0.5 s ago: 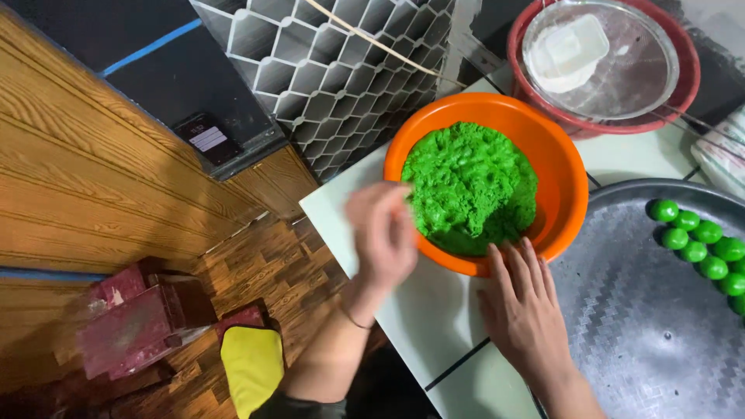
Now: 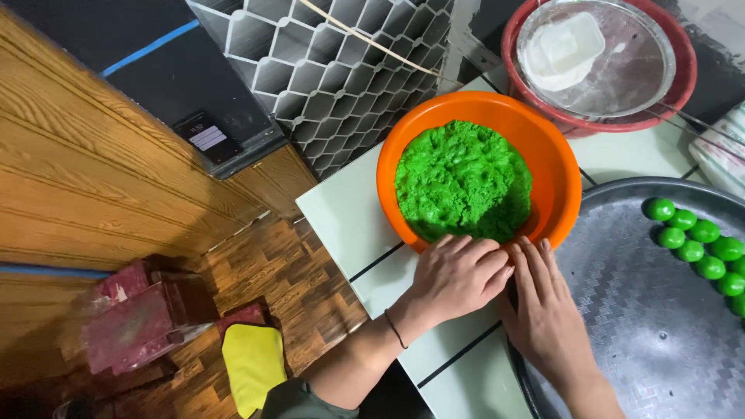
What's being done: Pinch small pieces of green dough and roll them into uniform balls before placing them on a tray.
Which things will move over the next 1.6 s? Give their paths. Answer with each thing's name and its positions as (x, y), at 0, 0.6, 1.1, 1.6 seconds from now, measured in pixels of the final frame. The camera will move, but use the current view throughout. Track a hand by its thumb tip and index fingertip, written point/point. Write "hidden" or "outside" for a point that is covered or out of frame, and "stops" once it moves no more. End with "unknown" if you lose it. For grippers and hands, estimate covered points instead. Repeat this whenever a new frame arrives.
left hand: (510, 263)/(503, 260) (523, 336)/(540, 309) (511, 392)/(507, 371) (561, 306)/(564, 314)
right hand: (500, 295)/(513, 250) (530, 344)/(535, 301) (511, 369)/(510, 339) (579, 409)/(592, 371)

